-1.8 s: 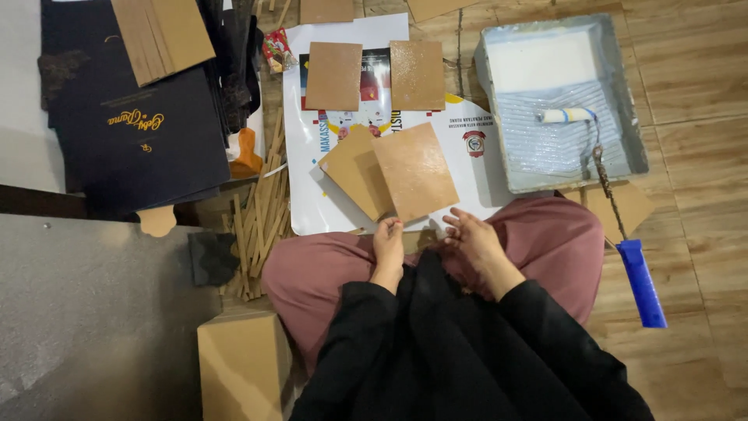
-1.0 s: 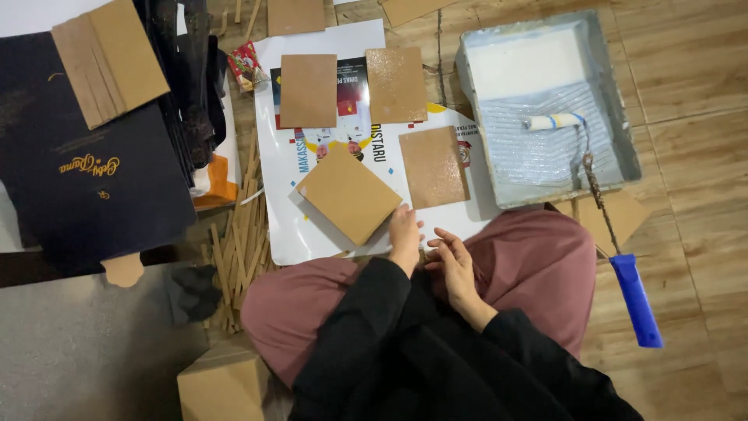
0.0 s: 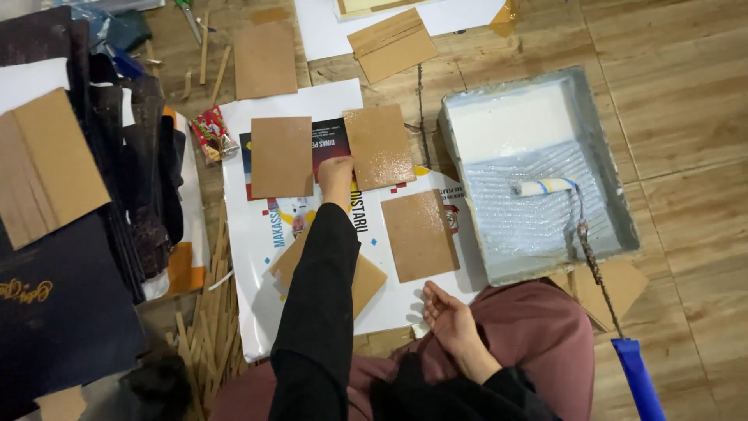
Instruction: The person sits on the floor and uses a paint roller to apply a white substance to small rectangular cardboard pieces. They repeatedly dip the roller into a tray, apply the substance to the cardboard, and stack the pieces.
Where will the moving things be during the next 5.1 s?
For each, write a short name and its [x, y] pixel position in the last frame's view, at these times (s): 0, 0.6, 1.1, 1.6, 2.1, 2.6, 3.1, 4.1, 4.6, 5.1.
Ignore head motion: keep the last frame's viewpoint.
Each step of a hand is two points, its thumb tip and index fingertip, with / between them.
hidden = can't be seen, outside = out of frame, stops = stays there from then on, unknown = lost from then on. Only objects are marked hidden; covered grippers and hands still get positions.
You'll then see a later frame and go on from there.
glossy brown cardboard piece: [420, 235] [409, 212] [360, 128] stops
glossy brown cardboard piece: [379, 146] [318, 141] [296, 247] [309, 255] [312, 255] [310, 250] [311, 247] [313, 257] [316, 256] [351, 259]
paint roller with blue handle: [600, 282] [600, 282] [600, 282] [592, 263] [579, 302] [455, 335] [455, 333] [405, 271] [599, 269] [593, 281]
left hand: [350, 161]/[353, 163] [296, 170]/[294, 168] [280, 280]/[280, 279] [297, 283]/[296, 280] [297, 284]/[297, 281] [300, 281]/[300, 277] [301, 281]/[300, 276] [299, 292]/[301, 287] [301, 287]/[301, 283] [323, 289]/[324, 287]
right hand: [442, 296]/[429, 283] [441, 254]/[441, 243] [401, 179]/[401, 172] [604, 303]/[631, 295] [611, 346]/[613, 351] [493, 363]/[506, 364] [487, 360]/[504, 364] [424, 284]/[431, 280] [623, 305]/[626, 308] [451, 327]/[440, 310]

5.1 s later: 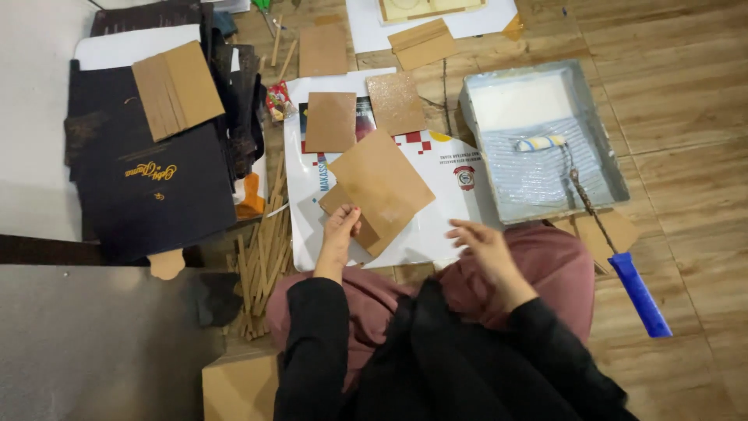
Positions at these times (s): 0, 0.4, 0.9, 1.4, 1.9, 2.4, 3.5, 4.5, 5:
glossy brown cardboard piece: [381, 185] [398, 197] [404, 195] [431, 170] [426, 164] stops
thin stack of cardboard pieces: [356, 216] [356, 216] [356, 216] [356, 216] [356, 216] [357, 208] [348, 198] stops
thick stack of cardboard pieces: [241, 392] [241, 392] [241, 392] [241, 392] [241, 392] [241, 392] [230, 412] [257, 419] [214, 393]
left hand: [357, 210]/[357, 211] [371, 216]/[369, 214] [376, 216]/[376, 213] [358, 205]/[355, 200] [338, 213]/[335, 230] [348, 218]/[352, 236] [222, 365]/[171, 382] [239, 398]/outside outside/[144, 409]
right hand: [463, 230]/[455, 221] [444, 229]/[439, 227] [451, 225]/[447, 223] [469, 204]/[467, 201] [444, 225]/[445, 210] [397, 224]/[402, 213] [416, 238]/[414, 224] [388, 206]/[386, 205] [381, 189]/[384, 201]

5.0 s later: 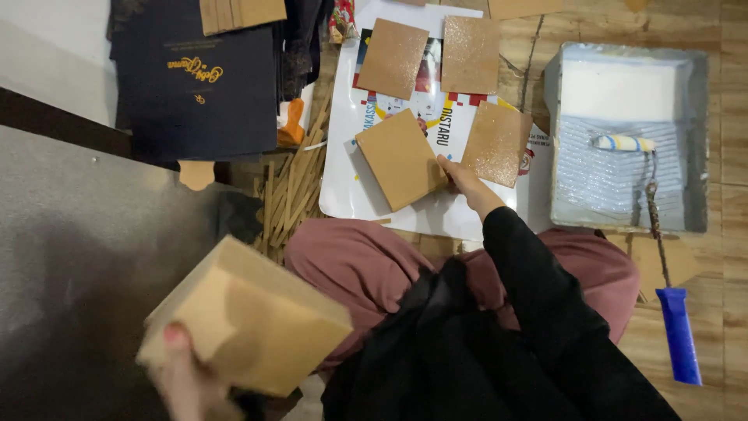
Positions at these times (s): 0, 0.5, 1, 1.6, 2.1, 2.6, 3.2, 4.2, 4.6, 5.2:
thin stack of cardboard pieces: [401, 159] [402, 166] [402, 160] [435, 138] [462, 128] [405, 154] [406, 155] [388, 147] stops
thick stack of cardboard pieces: [245, 320] [336, 283] [344, 279] [356, 224] [410, 161] [407, 202] hidden hidden hidden hidden
tall pile of cardboard pieces: [246, 313] [246, 313] [246, 313] [246, 313] [246, 313] [246, 313] [246, 313] [250, 324] [235, 326] [257, 313]
left hand: [181, 333]/[177, 315] [290, 252]/[288, 256] [294, 248]/[293, 255] [314, 181]/[310, 190] [366, 140]/[351, 151] [370, 141]/[351, 134] [347, 131]/[366, 153] [237, 365]/[247, 348] [202, 362]/[228, 348] [276, 309]/[216, 318]
right hand: [443, 157]/[441, 170] [425, 162]/[434, 166] [371, 182]/[424, 128] [410, 148]/[459, 109] [432, 145]/[485, 93] [382, 177]/[424, 121] [423, 112]/[437, 137] [222, 286]/[268, 270] [219, 292]/[244, 271] [271, 239]/[250, 214]

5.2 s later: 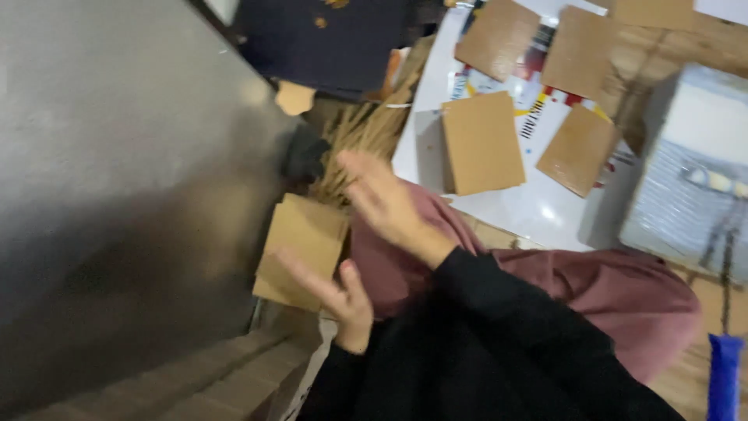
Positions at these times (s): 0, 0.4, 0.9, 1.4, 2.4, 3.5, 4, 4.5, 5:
glossy brown cardboard piece: [497, 39] [497, 39] [497, 39] [497, 39] [497, 39] [497, 39] [494, 66] stops
thin stack of cardboard pieces: [483, 143] [481, 158] [483, 159] [484, 151] [497, 133] stops
left hand: [346, 261]/[288, 251] [452, 129]/[438, 133] [436, 137]/[439, 159] [445, 128]/[452, 150] [477, 123]/[469, 133] [441, 105]/[438, 104] [441, 104]/[437, 96] stops
right hand: [357, 190]/[347, 160] [516, 167]/[532, 151] [552, 184]/[531, 188] [548, 179]/[512, 189] [549, 151]/[536, 153] [562, 53]/[558, 58] [544, 42]/[543, 48] [525, 81]/[539, 54] [523, 84]/[538, 63]

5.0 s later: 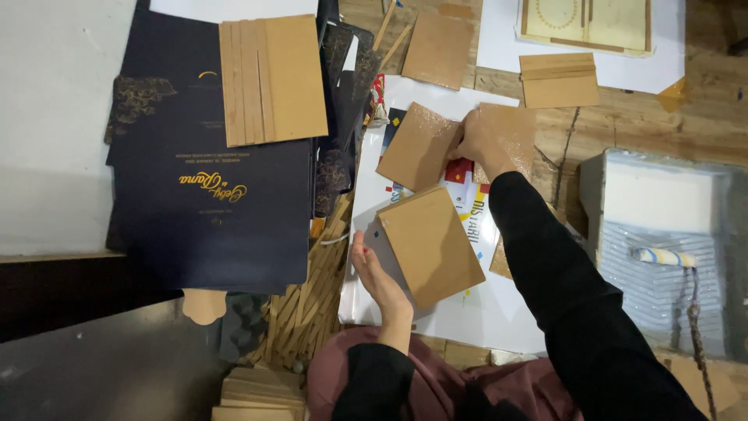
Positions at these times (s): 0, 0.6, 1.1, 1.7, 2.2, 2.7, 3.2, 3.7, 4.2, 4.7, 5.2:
glossy brown cardboard piece: [418, 147] [425, 150] [417, 130] [422, 146] stops
thin stack of cardboard pieces: [431, 247] [431, 247] [431, 247] [426, 257] [430, 256] stops
paint roller with blue handle: [699, 357] [699, 357] [699, 357] [699, 357] [699, 357] [686, 354] [691, 350] [667, 329] [683, 341] [683, 335] [716, 414]
left hand: [364, 248]/[360, 231] [363, 248]/[363, 230] [367, 246]/[367, 229] [383, 236]/[374, 230] [425, 271]/[398, 258] [433, 308]/[399, 271] [429, 310]/[406, 289] [429, 313]/[401, 277] stops
right hand: [451, 160]/[461, 136] [478, 148]/[483, 142] [465, 102]/[466, 99] [491, 227]/[493, 211] [478, 282]/[483, 278] [704, 376]/[729, 372] [714, 420]/[719, 384] [693, 393]/[690, 356] [717, 415]/[712, 370] [720, 412]/[715, 369] outside

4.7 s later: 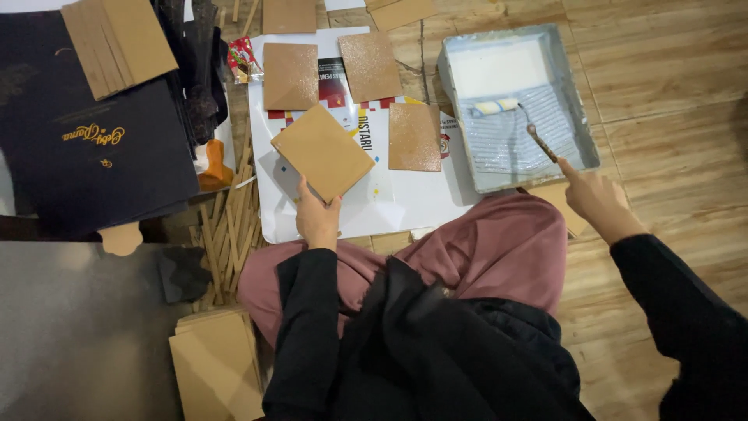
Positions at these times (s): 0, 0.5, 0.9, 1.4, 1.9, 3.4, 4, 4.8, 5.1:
paint roller with blue handle: [559, 163] [599, 209] [542, 152] [562, 195] [573, 155] stops
right hand: [577, 190]/[566, 162] [631, 241]/[612, 205] [562, 177]/[549, 149] [584, 223]/[571, 187] [599, 184]/[582, 151] [582, 186]/[579, 152] stops

